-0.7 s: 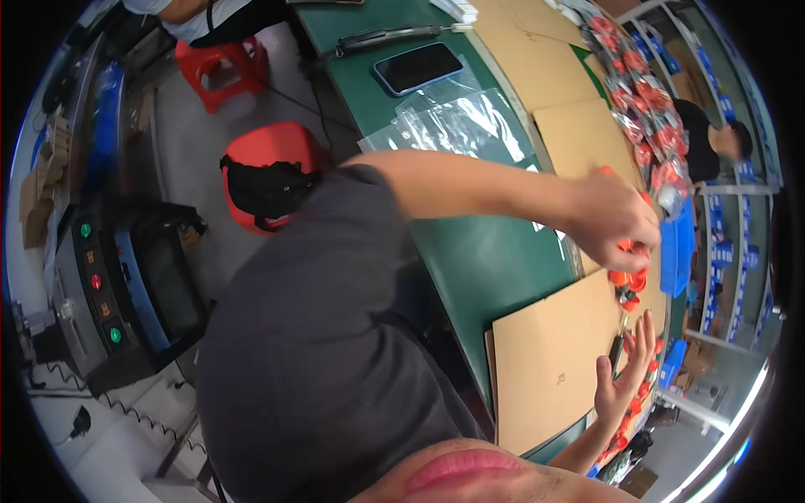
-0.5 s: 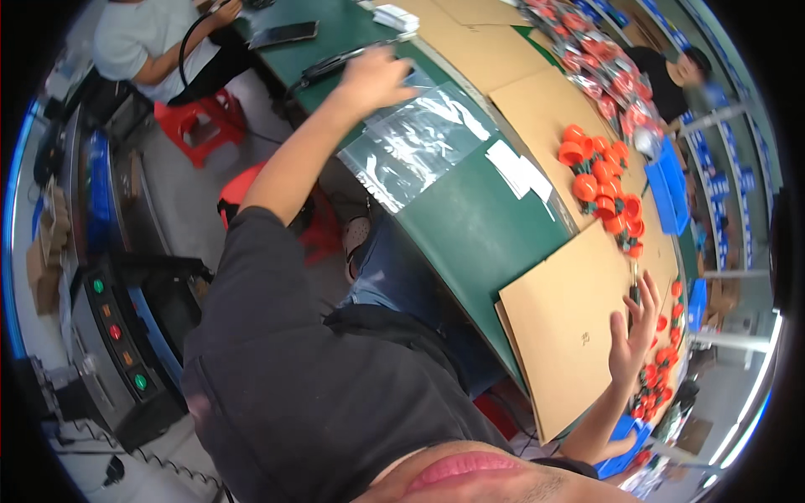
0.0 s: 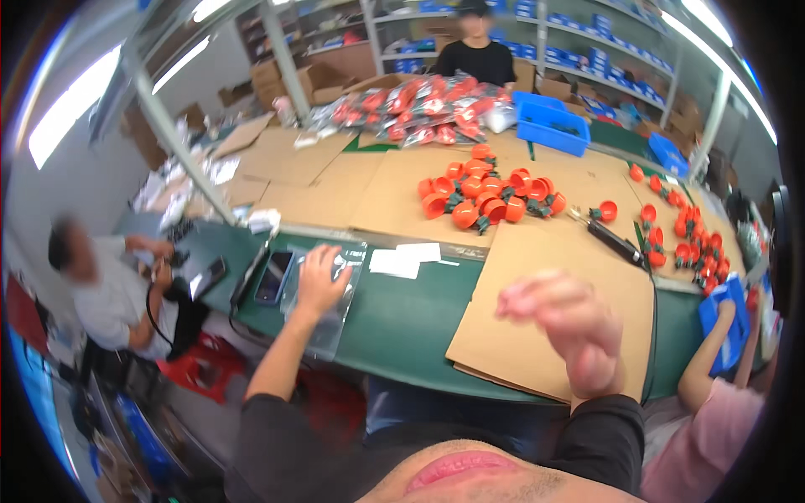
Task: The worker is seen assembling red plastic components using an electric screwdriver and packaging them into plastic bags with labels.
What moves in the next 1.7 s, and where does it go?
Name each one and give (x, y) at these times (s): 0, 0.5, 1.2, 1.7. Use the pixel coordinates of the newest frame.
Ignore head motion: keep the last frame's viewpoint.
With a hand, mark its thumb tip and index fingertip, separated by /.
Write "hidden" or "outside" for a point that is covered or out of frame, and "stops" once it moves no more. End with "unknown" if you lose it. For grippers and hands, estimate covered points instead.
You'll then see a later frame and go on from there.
left hand: (346, 269)/(335, 250) (358, 267)/(352, 252) (471, 433)/(470, 429) (440, 381)/(437, 377)
right hand: (583, 363)/(529, 315) (705, 286)/(684, 269) (686, 215)/(661, 243) (561, 246)/(570, 230)

